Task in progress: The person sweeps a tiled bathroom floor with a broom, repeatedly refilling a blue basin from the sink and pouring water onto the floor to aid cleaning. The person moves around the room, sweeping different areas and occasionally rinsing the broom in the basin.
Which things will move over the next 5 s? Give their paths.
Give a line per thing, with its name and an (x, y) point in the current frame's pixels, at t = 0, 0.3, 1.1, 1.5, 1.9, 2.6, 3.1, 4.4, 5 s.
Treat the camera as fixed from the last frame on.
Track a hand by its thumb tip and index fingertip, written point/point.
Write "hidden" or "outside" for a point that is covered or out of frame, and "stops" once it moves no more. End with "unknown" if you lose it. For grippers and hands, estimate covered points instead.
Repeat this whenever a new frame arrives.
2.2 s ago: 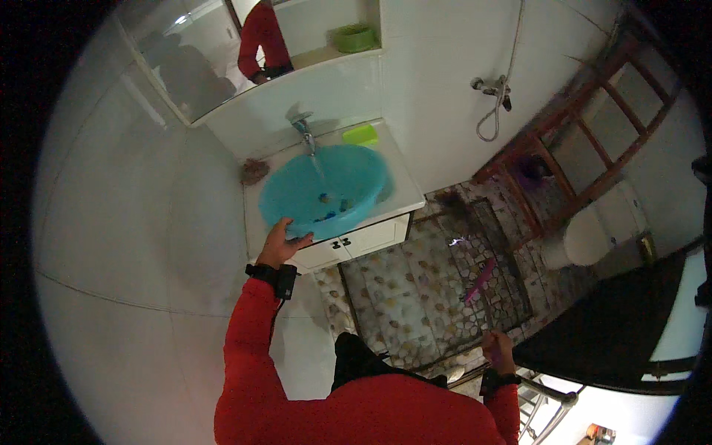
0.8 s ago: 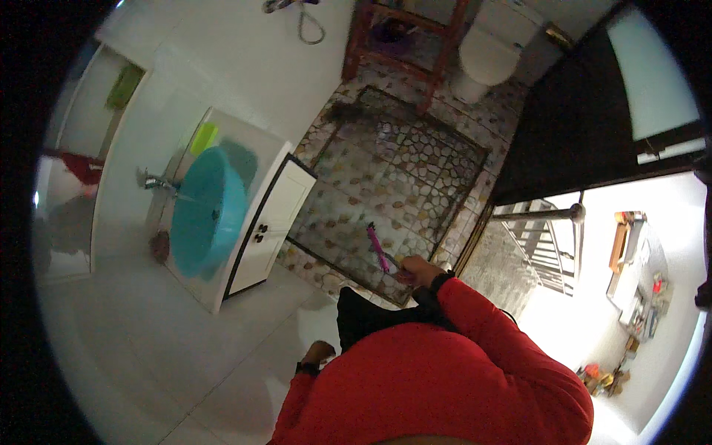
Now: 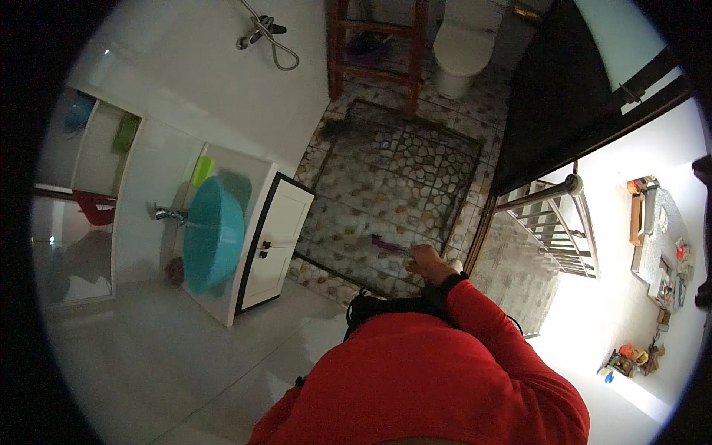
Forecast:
pink broom with metal handle: (398, 249) (395, 252) (392, 257) (402, 262) (395, 288) (425, 270) (469, 214) (424, 259) (423, 257)
left hand: (330, 358)/(331, 358) (319, 346)/(319, 348) (331, 309)/(325, 312) (328, 312)/(321, 315) (334, 314)/(329, 315) (345, 313)/(340, 312) (341, 325)/(336, 324) (346, 306)/(344, 310) (341, 305)/(337, 313)
right hand: (407, 266)/(413, 260) (409, 269)/(413, 264) (404, 280)/(411, 278) (406, 274)/(413, 281) (410, 309)/(411, 306) (443, 296)/(445, 296) (475, 240)/(480, 244) (440, 282)/(444, 286) (437, 276)/(439, 280)

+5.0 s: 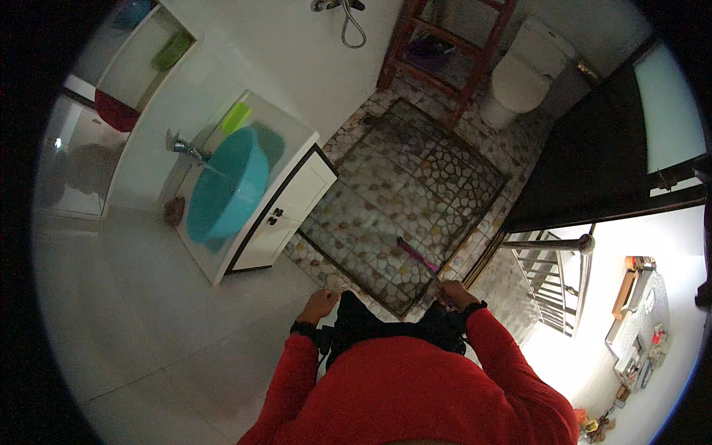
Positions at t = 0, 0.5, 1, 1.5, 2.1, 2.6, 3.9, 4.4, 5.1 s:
pink broom with metal handle: (429, 270) (425, 269) (424, 270) (426, 271) (426, 274) (426, 274) (415, 270) stops
left hand: (339, 295)/(332, 302) (332, 295)/(331, 296) (320, 283)/(319, 286) (326, 280)/(322, 286) (321, 284)/(319, 282) (302, 271)/(290, 253) (242, 228)/(219, 221) (246, 222)/(224, 215) (241, 226)/(221, 220)
right hand: (437, 292)/(438, 296) (435, 288)/(434, 293) (435, 287)/(434, 293) (431, 290)/(431, 295) (428, 285)/(432, 295) (432, 285)/(433, 295) (421, 285)/(429, 287) stops

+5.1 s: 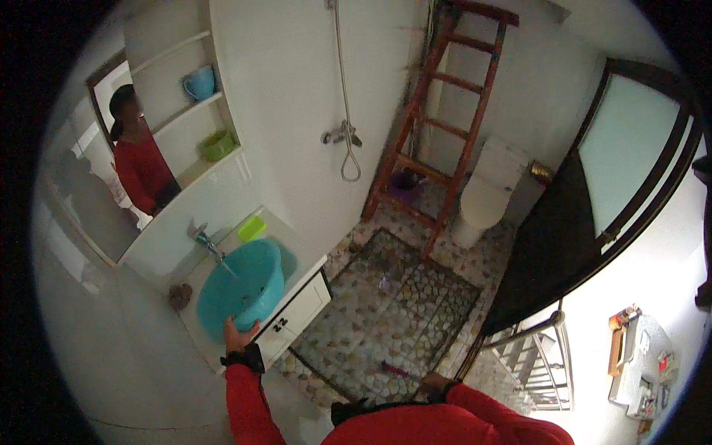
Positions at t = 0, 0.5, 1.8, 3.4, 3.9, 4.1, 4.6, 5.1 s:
left hand: (254, 326)/(234, 317) (251, 324)/(242, 316) (259, 324)/(239, 317) (223, 309)/(237, 322) (228, 316)/(234, 322) (227, 315)/(233, 322) (238, 319)/(229, 315) (250, 324)/(234, 316)

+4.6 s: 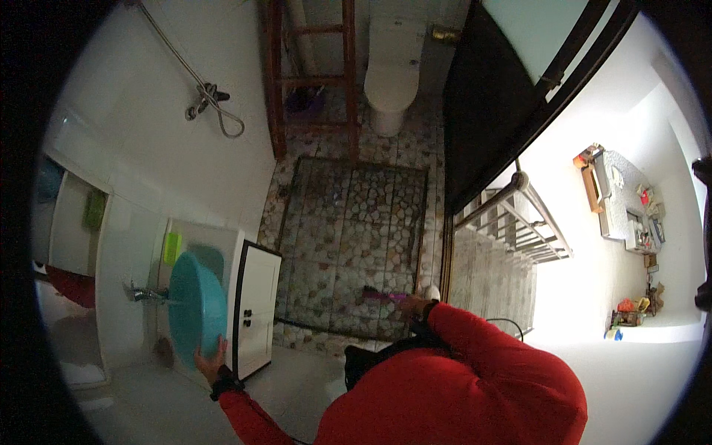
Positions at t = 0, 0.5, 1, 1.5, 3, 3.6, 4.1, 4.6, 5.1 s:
blue plastic basin: (198, 309) (196, 309) (197, 308) (198, 307) (192, 315) (195, 321) (246, 311) (335, 317) (347, 312)
pink broom with metal handle: (390, 297) (391, 298) (389, 300) (390, 300) (386, 302) (385, 302) (367, 259) (347, 218) (352, 231)
left hand: (210, 341)/(204, 340) (219, 340)/(205, 341) (219, 337)/(202, 340) (218, 337)/(205, 338) (227, 340)/(208, 345) (234, 351)/(221, 352) (285, 366)/(272, 360) (344, 390)/(333, 381) (341, 360)/(332, 350)
right hand: (405, 317)/(409, 316) (406, 315)/(410, 315) (406, 312)/(409, 312) (406, 306)/(409, 307) (413, 309)/(415, 311) (416, 312)/(419, 311) (409, 287)/(408, 284) (378, 246)/(375, 248) (368, 263)/(370, 262)

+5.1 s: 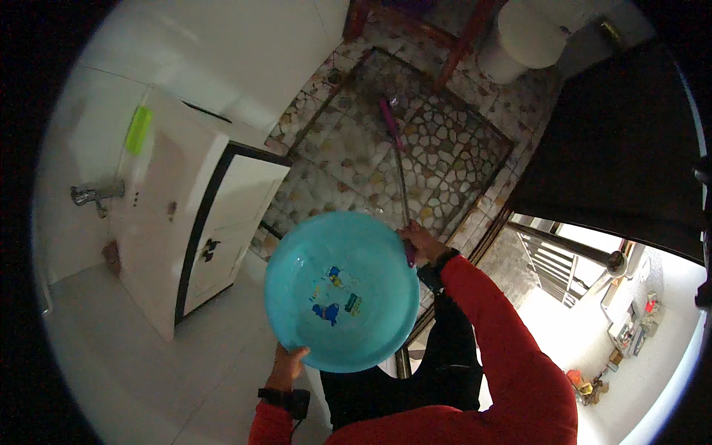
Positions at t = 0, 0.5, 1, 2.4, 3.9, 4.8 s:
blue plastic basin: (342, 291) (333, 298) (309, 289) (324, 278) (322, 287) (321, 301)
pink broom with metal handle: (400, 178) (386, 191) (399, 281) (469, 159) (396, 92) (349, 150)
left hand: (306, 352)/(300, 333) (306, 357)/(302, 344) (292, 332)/(289, 322) (310, 324)/(298, 309) (315, 345)/(300, 331) (314, 359)/(306, 353)
right hand: (399, 230)/(402, 230) (409, 255)/(410, 246) (425, 342)/(427, 337) (427, 176)/(436, 177) (388, 129)/(392, 130) (363, 184)/(364, 190)

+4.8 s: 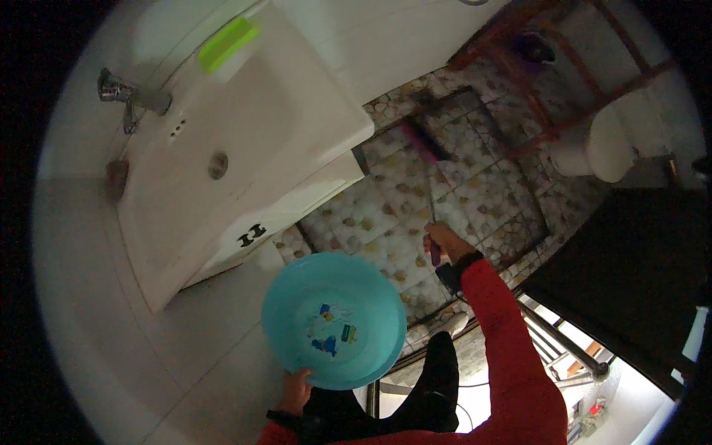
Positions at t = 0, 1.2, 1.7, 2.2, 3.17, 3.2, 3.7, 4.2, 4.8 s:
blue plastic basin: (334, 320) (318, 323) (319, 324) (309, 330) (311, 338) (312, 339) (285, 312) (177, 281) (142, 201)
pink broom with metal handle: (429, 187) (453, 155) (429, 210) (426, 211) (450, 242) (444, 259) (495, 251) (430, 350) (476, 298)
left hand: (308, 375)/(299, 365) (293, 387)/(292, 375) (297, 387)/(291, 373) (294, 396)/(288, 385) (283, 411)/(275, 399) (283, 411)/(275, 400) (222, 412)/(220, 383) (159, 396)/(162, 360) (152, 297)/(138, 268)
right hand: (430, 227)/(427, 232) (469, 173)/(467, 182) (476, 218)/(471, 223) (463, 259)/(458, 248) (475, 302)/(470, 294) (472, 318)/(467, 308) (500, 288)/(496, 286) (452, 388)/(451, 390) (484, 350)/(477, 348)

